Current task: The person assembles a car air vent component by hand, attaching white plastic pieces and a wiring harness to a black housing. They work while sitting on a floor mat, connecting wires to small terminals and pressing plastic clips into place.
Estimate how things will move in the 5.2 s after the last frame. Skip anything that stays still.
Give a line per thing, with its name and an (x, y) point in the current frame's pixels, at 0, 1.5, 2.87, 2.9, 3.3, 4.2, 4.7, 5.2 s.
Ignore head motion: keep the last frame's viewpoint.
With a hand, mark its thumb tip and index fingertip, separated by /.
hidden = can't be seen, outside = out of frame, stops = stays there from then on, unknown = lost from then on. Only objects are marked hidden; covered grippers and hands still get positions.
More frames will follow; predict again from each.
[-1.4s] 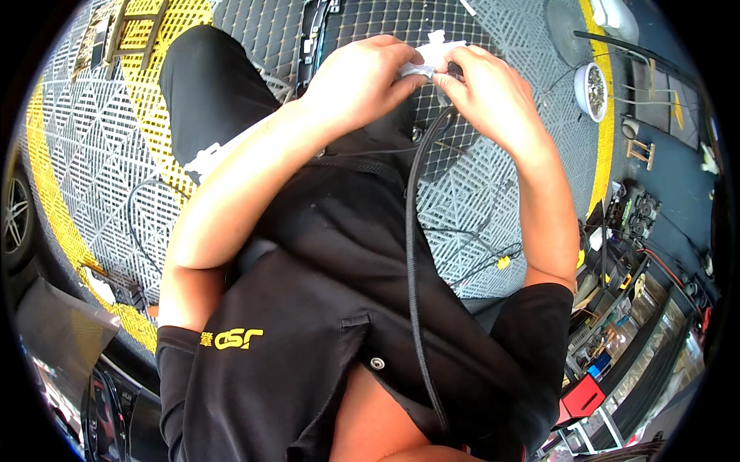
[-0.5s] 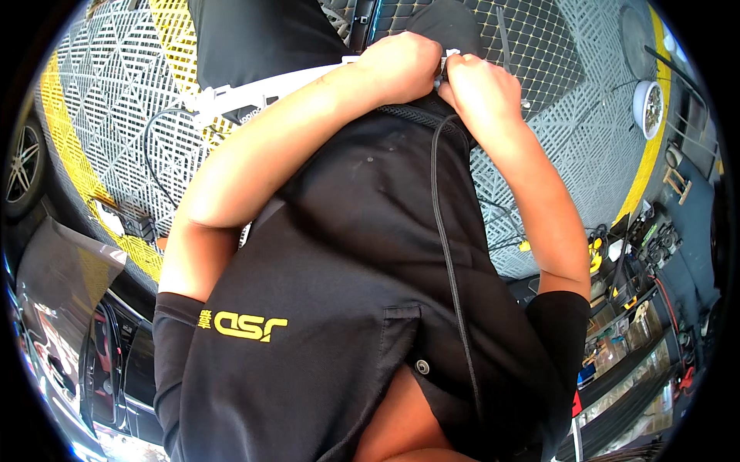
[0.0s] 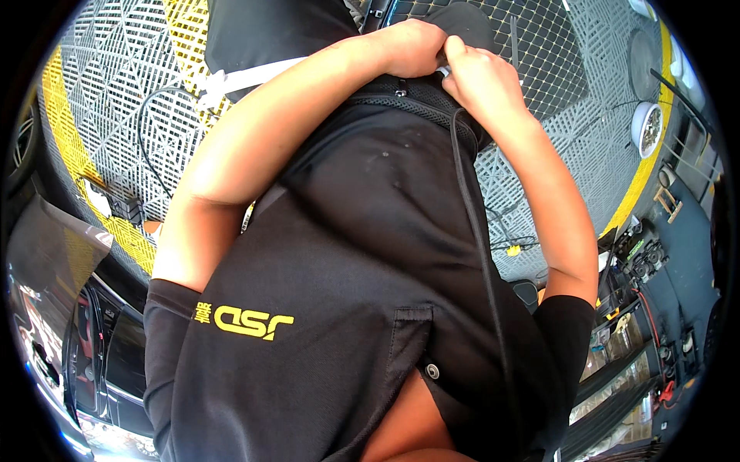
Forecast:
long white plastic trim strip: (289, 67) (302, 64) (268, 69) (268, 70) (266, 71) (254, 75) (282, 71) (482, 48)
small black connector with multicolored wire harness: hidden (509, 80) hidden hidden hidden (474, 96) (507, 90) hidden
left hand: (439, 58)/(433, 55) (458, 85)/(458, 72) (459, 95)/(460, 82) (458, 94)/(459, 82) (462, 93)/(458, 82) (455, 90)/(465, 73) (453, 89)/(467, 64) (464, 62)/(496, 34)
right hand: (458, 70)/(460, 55) (476, 87)/(504, 86) (482, 107)/(477, 93) (482, 107)/(476, 93) (482, 106)/(473, 91) (478, 101)/(472, 91) (494, 94)/(494, 82) (495, 71)/(513, 63)

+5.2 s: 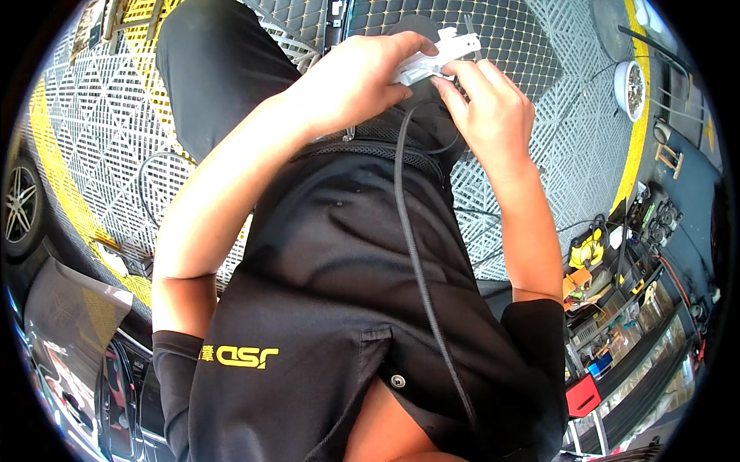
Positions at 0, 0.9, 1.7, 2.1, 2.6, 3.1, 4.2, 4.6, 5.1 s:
long white plastic trim strip: (419, 67) (423, 62) (351, 41) (330, 30) (368, 24) outside outside outside outside
small black connector with multicolored wire harness: hidden hidden (547, 42) (509, 28) (527, 29) outside (587, 28) (563, 18) (555, 7)
left hand: (404, 87)/(429, 49) (405, 81)/(423, 55) outside outside outside outside outside (458, 8)/outside (480, 10)/outside
right hand: (440, 85)/(455, 73) (446, 83)/(464, 72) (486, 10)/outside (473, 21)/(476, 2) (503, 29)/outside (551, 31)/outside (557, 58)/(614, 36) (542, 55)/(577, 23) (528, 31)/(573, 15)

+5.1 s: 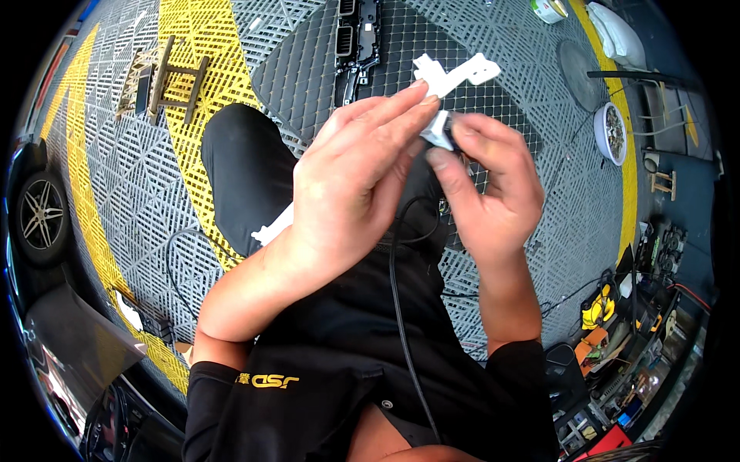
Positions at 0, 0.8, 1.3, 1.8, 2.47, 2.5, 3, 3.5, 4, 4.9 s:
long white plastic trim strip: (437, 87) (451, 112) (455, 107) (450, 99) (410, 112) (410, 112) (359, 141) (327, 164) (270, 142) (260, 139)
small black connector with multicolored wire harness: (449, 129) (484, 117) (490, 113) (479, 112) (468, 111) (467, 111) (409, 117) (356, 128) (232, 131) (236, 103)
left hand: (403, 149)/(430, 98) (424, 155)/(439, 76) (421, 147)/(442, 71) (414, 148)/(432, 73) (406, 141)/(398, 70) (405, 140)/(396, 73) (350, 75)/(394, 67) (334, 70)/(391, 65) (201, 83)/(346, 60) (207, 66)/(329, 38)
right hand: (436, 153)/(457, 132) (481, 133)/(487, 105) (482, 132)/(489, 104) (477, 129)/(489, 102) (461, 136)/(477, 102) (459, 136)/(475, 102) (393, 151)/(403, 97) (376, 212)/(397, 95) (375, 226)/(378, 154) (454, 265)/(435, 198)

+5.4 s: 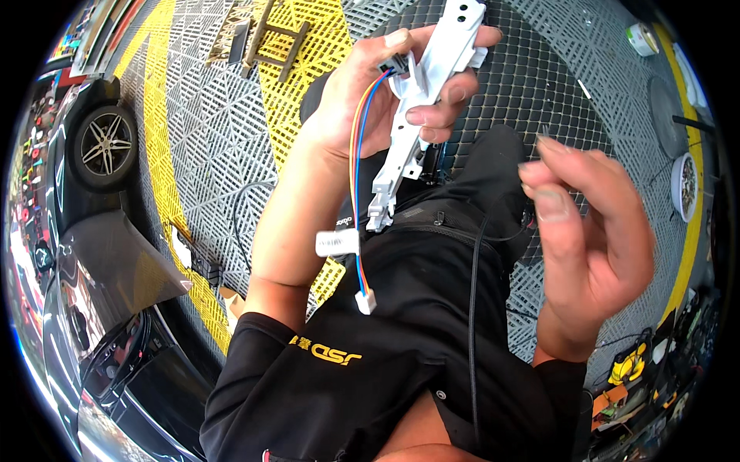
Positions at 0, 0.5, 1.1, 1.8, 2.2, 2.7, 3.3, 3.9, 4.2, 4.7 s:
long white plastic trim strip: (413, 115) (416, 113) (461, 143) (500, 125) (507, 139) (511, 137) (500, 133) (478, 152) (473, 153) (445, 173)
small black connector with multicolored wire harness: (397, 65) (375, 80) (516, 104) (588, 166) (586, 146) (589, 146) (582, 141) (565, 123) (566, 122) (560, 122)
left hand: (393, 21)/(495, 45) (366, 29)/(500, 57) (495, 63)/(522, 55) (520, 150)/(526, 77) (523, 157)/(517, 103) (529, 156)/(521, 119) (522, 141)/(521, 116) (522, 112)/(538, 86) (510, 112)/(524, 91) (490, 103)/(500, 96)
right hand: (544, 187)/(547, 141) (525, 175)/(526, 134) (527, 137)/(536, 106) (586, 176)/(594, 145) (581, 161)/(591, 134) (588, 162)/(587, 134) (583, 155)/(582, 135) (567, 136)/(568, 118) (567, 134)/(567, 114) (561, 139)/(559, 114)

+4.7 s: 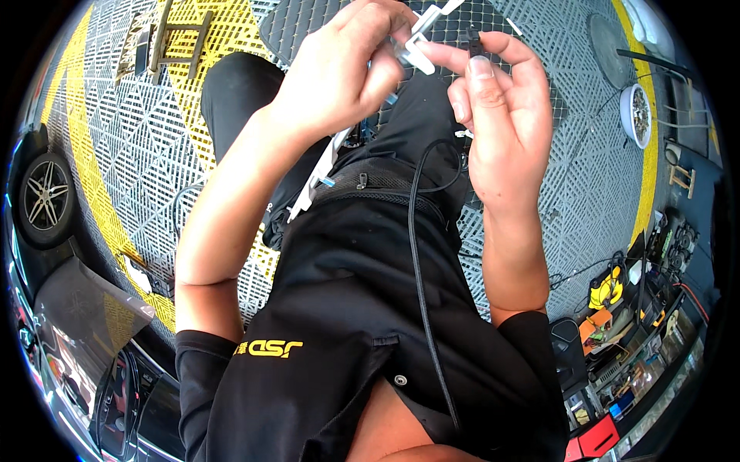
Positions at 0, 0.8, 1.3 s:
long white plastic trim strip: (345, 133) (373, 110) (373, 122)
small black connector with multicolored wire harness: (474, 45) (486, 81) (454, 74)
left hand: (385, 43)/(396, 31) (417, 86)/(415, 65) (428, 94)/(417, 75)
right hand: (477, 64)/(472, 38) (481, 103)/(488, 72) (457, 100)/(462, 75)

